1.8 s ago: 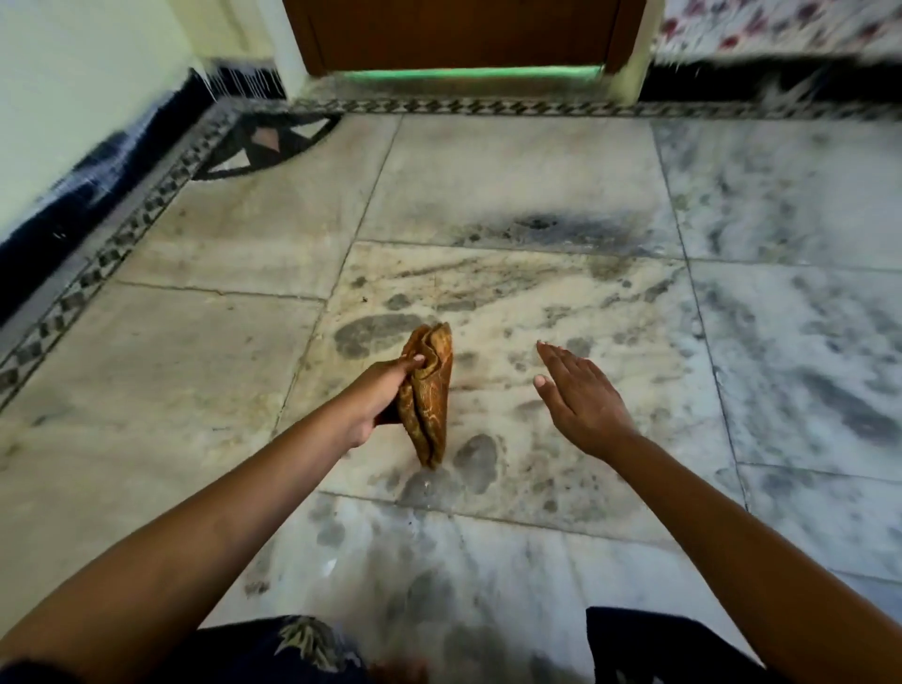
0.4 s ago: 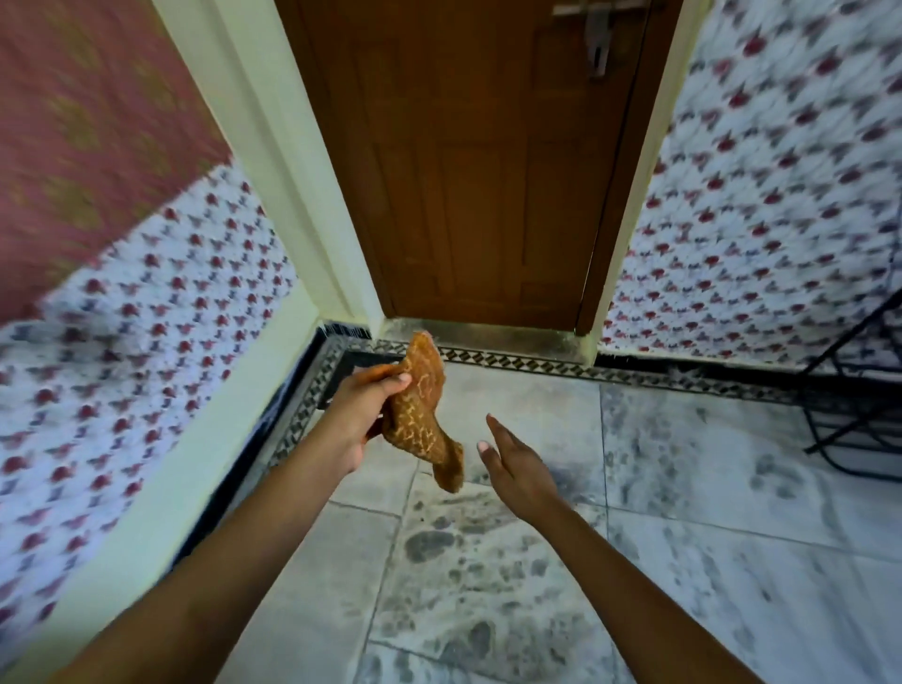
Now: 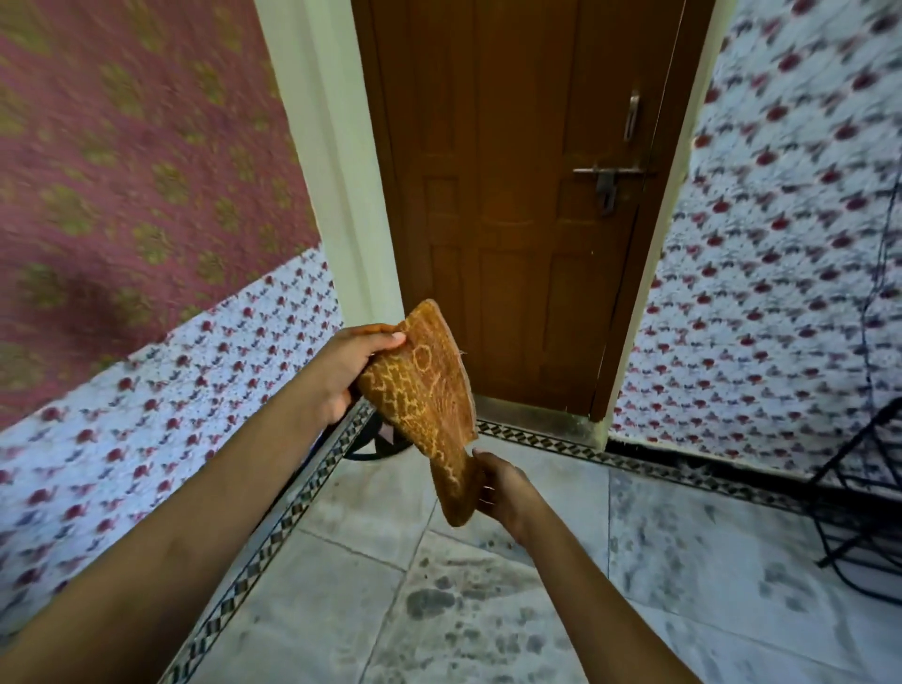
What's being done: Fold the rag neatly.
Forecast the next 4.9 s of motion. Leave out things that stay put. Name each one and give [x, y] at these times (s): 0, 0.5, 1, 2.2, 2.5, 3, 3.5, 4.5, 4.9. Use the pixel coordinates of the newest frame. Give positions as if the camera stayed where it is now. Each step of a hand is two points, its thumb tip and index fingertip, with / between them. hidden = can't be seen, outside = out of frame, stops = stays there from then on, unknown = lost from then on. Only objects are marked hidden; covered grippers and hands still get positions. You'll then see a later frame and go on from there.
mustard-brown patterned rag: [427, 402] [384, 440] [365, 473] [402, 432] [418, 407] [399, 440] [389, 440] [390, 416] [398, 470]
left hand: [407, 338]/[409, 336] [324, 396]/[332, 389] [357, 355]/[362, 377] [342, 283]/[357, 278] [313, 260]/[329, 257] [381, 295]/[382, 280] [392, 312]/[397, 306] [366, 297]/[373, 303] [390, 290]/[396, 281]
right hand: [472, 454]/[463, 466] [446, 400]/[455, 392] [361, 392]/[367, 381] [497, 350]/[495, 369] [548, 340]/[545, 337] [441, 307]/[447, 316] [418, 323]/[412, 329] [419, 313]/[407, 311] [395, 305]/[400, 298]

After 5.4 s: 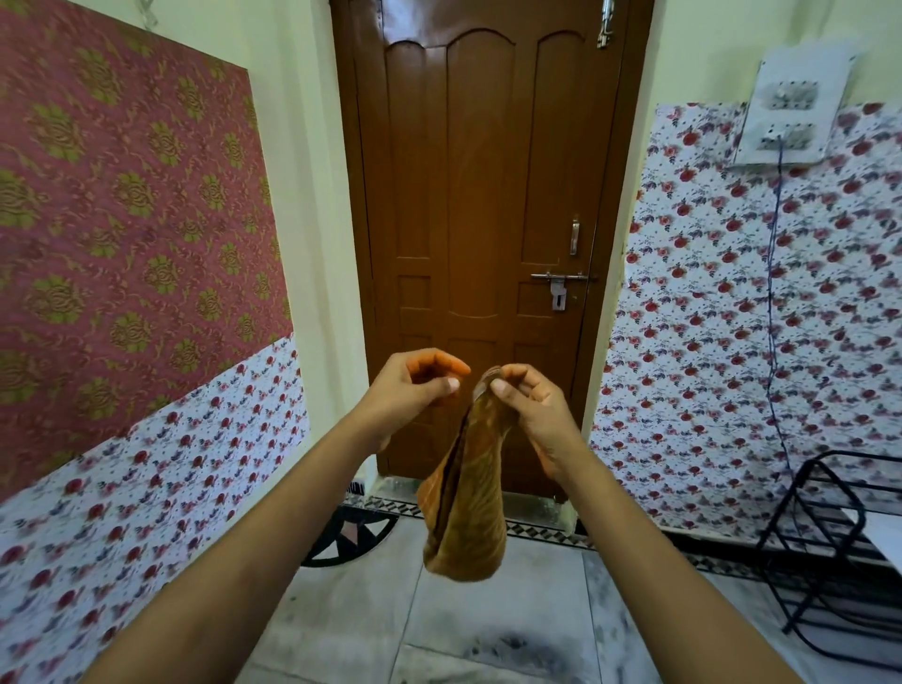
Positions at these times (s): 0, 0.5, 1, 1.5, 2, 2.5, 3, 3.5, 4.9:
mustard-brown patterned rag: [468, 494] [484, 485] [487, 532] [455, 495] [482, 497] [461, 508] [494, 480] [483, 478] [489, 487]
left hand: [457, 381]/[467, 373] [471, 402]/[485, 394] [482, 506]/[496, 477] [438, 444]/[444, 439] [461, 432]/[486, 401] [442, 471]/[442, 460] [454, 453]/[455, 437] [419, 425]/[424, 415] [416, 420]/[407, 409]
right hand: [489, 384]/[490, 378] [501, 369]/[503, 367] [504, 392]/[503, 387] [510, 390]/[510, 383] [511, 364]/[509, 359] [520, 385]/[519, 381] [581, 376]/[578, 370] [569, 373]/[569, 369] [574, 383]/[576, 381]

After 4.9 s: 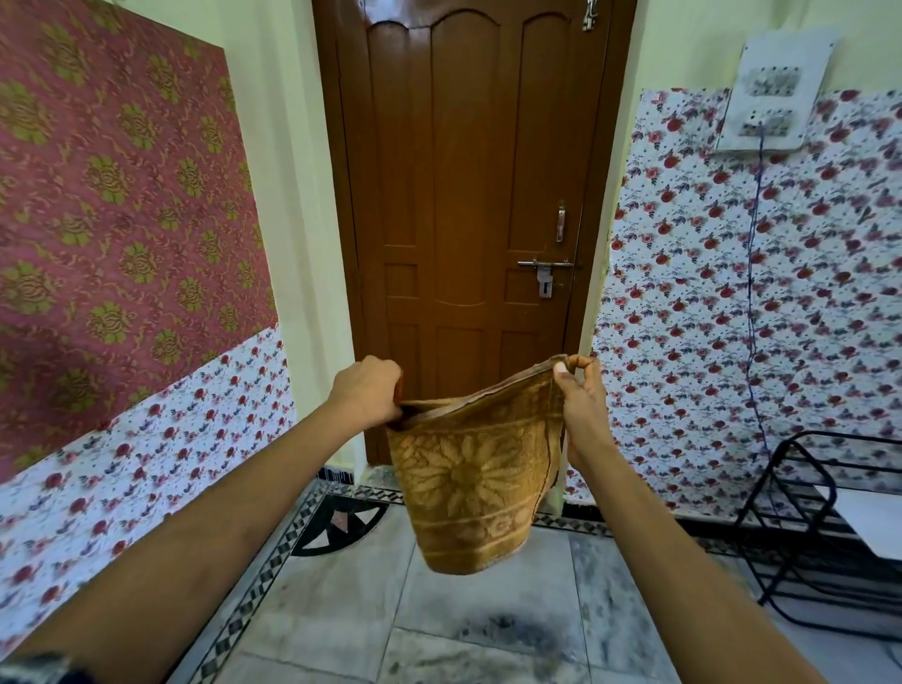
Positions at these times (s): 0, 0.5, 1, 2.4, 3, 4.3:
mustard-brown patterned rag: [475, 470] [468, 446] [478, 463] [449, 414] [409, 377] [466, 491]
left hand: [403, 405]/[393, 394] [394, 364]/[397, 361] [388, 387]/[394, 383] [467, 281]/[472, 269] [436, 247]/[442, 247] [454, 385]/[450, 386]
right hand: [559, 366]/[560, 364] [567, 372]/[566, 371] [559, 372]/[561, 372] [472, 420]/[504, 384] [444, 432]/[454, 421] [474, 400]/[478, 415]

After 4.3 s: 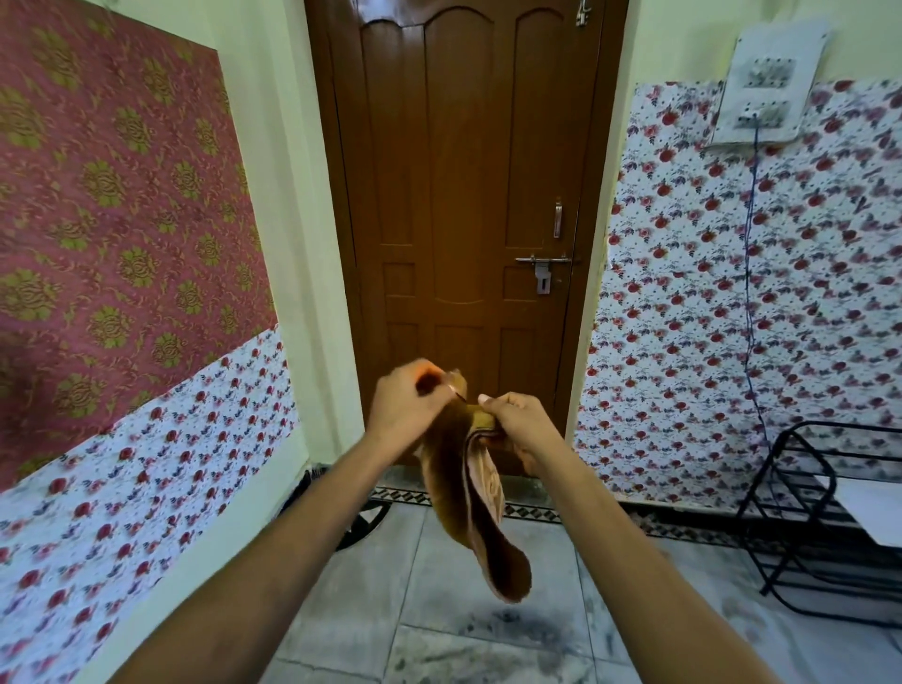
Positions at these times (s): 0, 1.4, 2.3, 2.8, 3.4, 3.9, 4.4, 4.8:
mustard-brown patterned rag: [469, 487] [443, 459] [491, 463] [510, 381] [453, 437] [460, 426] [461, 427] [497, 501]
left hand: [455, 382]/[451, 383] [435, 385]/[437, 380] [474, 391]/[484, 392] [441, 301]/[470, 288] [407, 378]/[405, 364] [486, 394]/[467, 389] [442, 415]/[444, 423] [479, 479]/[483, 473]
right hand: [475, 397]/[480, 412] [454, 423]/[468, 406] [487, 389]/[506, 347] [533, 414]/[497, 421] [507, 432]/[505, 444] [522, 378]/[473, 399] [479, 412]/[472, 427] [515, 481]/[514, 490]

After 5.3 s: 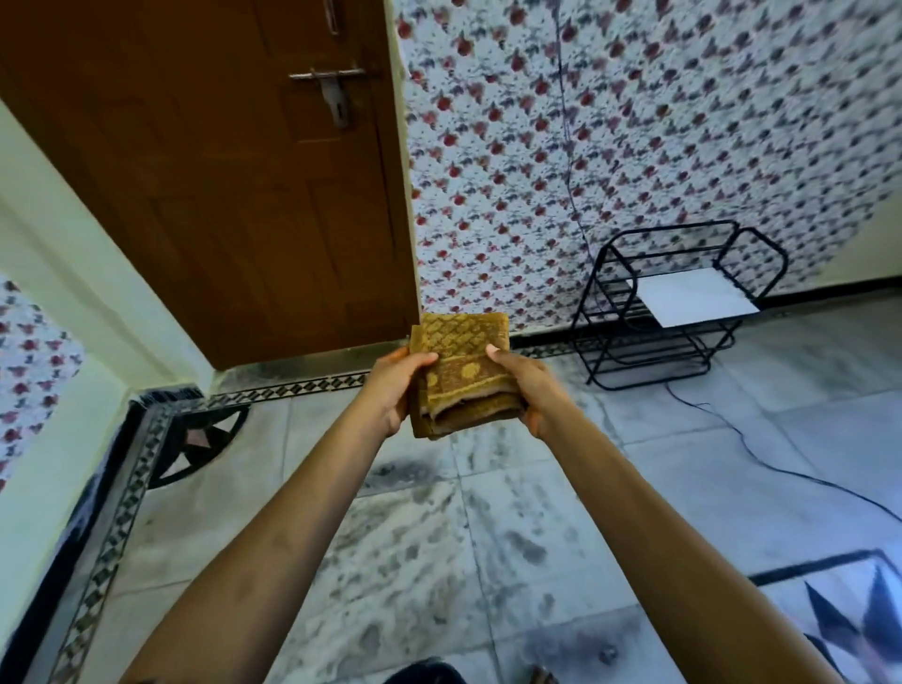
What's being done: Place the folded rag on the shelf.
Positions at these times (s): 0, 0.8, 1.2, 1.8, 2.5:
mustard-brown patterned rag: [462, 372] [699, 256] [774, 217] [792, 211] [693, 271]
left hand: [440, 357]/[439, 348] [684, 243]/[670, 242] [758, 205]/[755, 208] [769, 209]/[772, 202] [696, 269]/[676, 265]
right hand: [482, 348]/[480, 361] [729, 231]/[724, 243] [801, 198]/[795, 209] [806, 206]/[807, 196] [703, 268]/[697, 263]

